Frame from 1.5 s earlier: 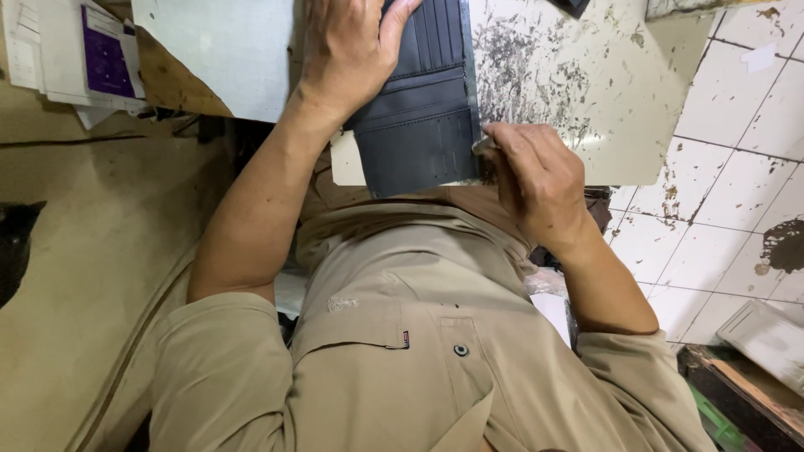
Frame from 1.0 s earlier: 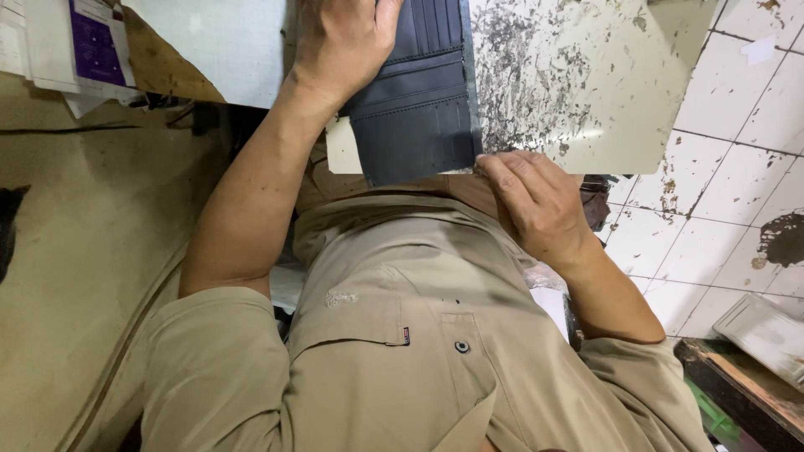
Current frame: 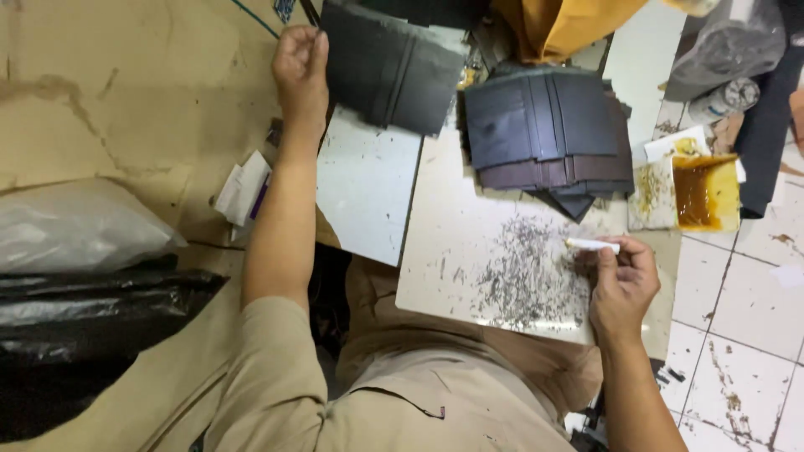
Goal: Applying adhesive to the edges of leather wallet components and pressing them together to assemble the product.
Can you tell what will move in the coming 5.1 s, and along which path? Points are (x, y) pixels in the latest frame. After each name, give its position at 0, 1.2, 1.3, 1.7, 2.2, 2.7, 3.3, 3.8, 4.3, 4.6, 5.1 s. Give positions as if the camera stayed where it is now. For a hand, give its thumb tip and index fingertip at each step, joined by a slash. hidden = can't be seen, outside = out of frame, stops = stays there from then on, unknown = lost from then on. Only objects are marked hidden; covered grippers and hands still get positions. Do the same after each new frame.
dark navy leather wallet panel: (392, 72) outside (427, 12) (427, 12) (427, 12) (427, 12) hidden hidden hidden hidden hidden
dark navy leather wallet panel: (538, 116) (538, 116) (538, 116) (539, 118) (488, 281) (452, 272) stops
small white glue applicator: (592, 245) (584, 243) (585, 241) (596, 247) (709, 184) (711, 194) (547, 236) (509, 200) (506, 213) (502, 231) (501, 255)
left hand: (320, 39)/(321, 38) outside (487, 78)/(469, 41) (496, 143)/(484, 76) (495, 245)/(505, 224) (476, 221)/(484, 199) (482, 224)/(478, 203) (479, 223)/(477, 202) (479, 223)/(476, 203) stops
right hand: (607, 246)/(611, 241) (599, 245)/(602, 238) (599, 243)/(602, 238) (614, 249)/(613, 243) (717, 176)/(726, 168) (718, 183)/(718, 182) (558, 227)/(555, 222) (514, 191)/(516, 187) (510, 204)/(511, 198) (506, 224)/(508, 215) (502, 250)/(505, 242)

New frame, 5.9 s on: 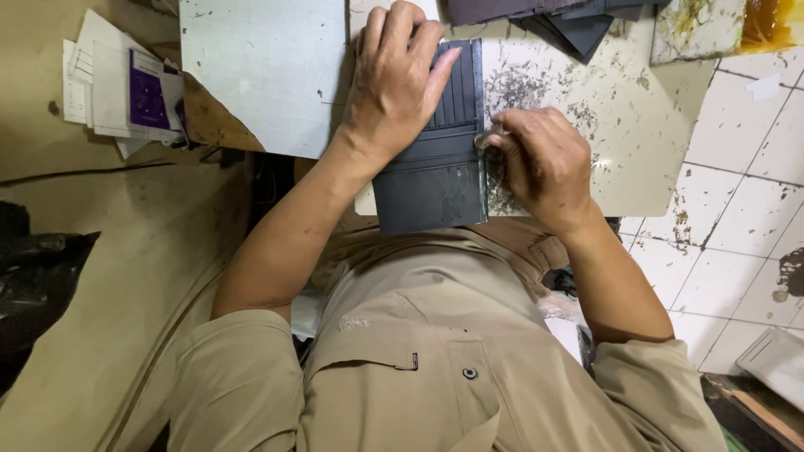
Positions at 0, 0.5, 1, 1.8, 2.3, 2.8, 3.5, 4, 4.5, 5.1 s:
dark navy leather wallet panel: (428, 141) (431, 136) (433, 128) (430, 127) (431, 129) (428, 131) hidden hidden (432, 134) outside
small white glue applicator: (490, 136) (491, 160) (499, 140) (494, 203) (534, 203) (493, 124) (525, 140) (545, 132) (526, 188) (551, 121)
left hand: (458, 48)/(435, 40) (457, 42)/(432, 37) (448, 28)/(427, 29) (448, 29)/outside (445, 28)/outside (445, 31)/(423, 32) unknown
right hand: (492, 134)/(496, 122) (487, 161)/(493, 148) (505, 138)/(510, 123) (493, 210)/(496, 195) (552, 206)/(544, 199) (496, 117)/(500, 102) (514, 143)/(517, 132) (561, 124)/(560, 115) (537, 181)/(537, 177) (571, 114)/(567, 109)

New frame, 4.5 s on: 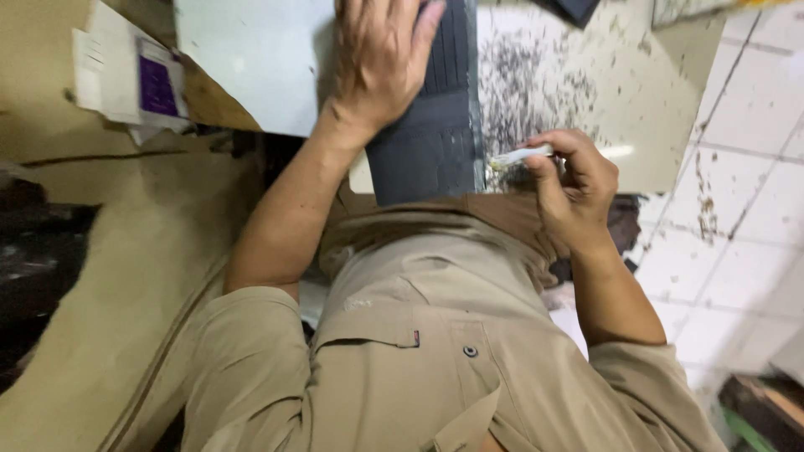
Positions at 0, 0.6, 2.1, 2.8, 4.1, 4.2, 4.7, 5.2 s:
dark navy leather wallet panel: (422, 100) outside outside outside hidden hidden hidden hidden
brown leather wallet panel: outside outside outside outside (438, 147) stops
small white glue applicator: (521, 156) (546, 85) (543, 88) outside (564, 65) (538, 55) (510, 28) (502, 59)
left hand: (440, 7)/outside outside outside outside (471, 82)/(467, 27) (471, 82)/(461, 30) (466, 75)/(458, 31) (465, 76)/(455, 31)
right hand: (531, 148)/(532, 144) (567, 76)/(563, 72) (560, 84)/(557, 72) outside (580, 50)/(573, 46) (552, 41)/(547, 33) (519, 10)/(520, 8) (511, 42)/(513, 34)

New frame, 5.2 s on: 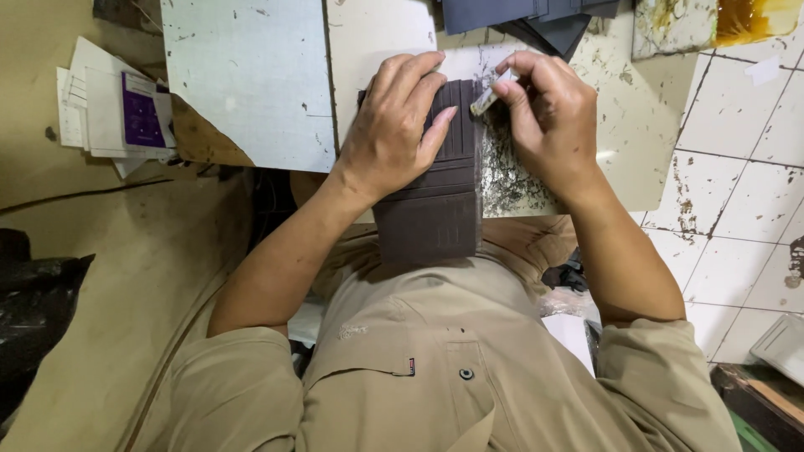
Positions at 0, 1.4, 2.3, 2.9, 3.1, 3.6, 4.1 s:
brown leather wallet panel: (426, 173) (428, 172) (434, 130) (431, 124) stops
small white glue applicator: (492, 93) (481, 182) outside (620, 119) (522, 110) (496, 111) (496, 129)
left hand: (456, 108)/(445, 67) (454, 104)/(439, 89) (447, 30)/(434, 14) (448, 32)/(435, 23) (448, 29)/(434, 24) (448, 26)/(432, 25) (447, 27)/(432, 33)
right hand: (500, 77)/(502, 69) (480, 182)/(482, 168) outside (631, 99)/(631, 84) (533, 97)/(527, 90) (499, 96)/(502, 85) (499, 121)/(504, 107)

